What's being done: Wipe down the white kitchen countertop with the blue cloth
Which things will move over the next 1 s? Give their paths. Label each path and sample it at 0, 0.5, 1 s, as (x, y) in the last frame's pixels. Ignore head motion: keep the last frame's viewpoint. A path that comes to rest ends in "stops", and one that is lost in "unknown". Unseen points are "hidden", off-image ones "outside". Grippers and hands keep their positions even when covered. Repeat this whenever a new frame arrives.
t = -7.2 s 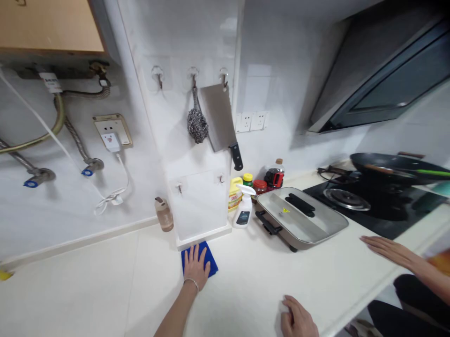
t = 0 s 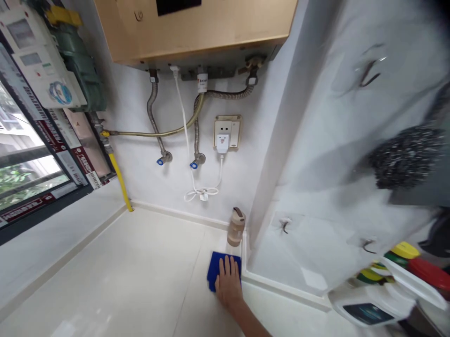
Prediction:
blue cloth: (224, 272) outside outside

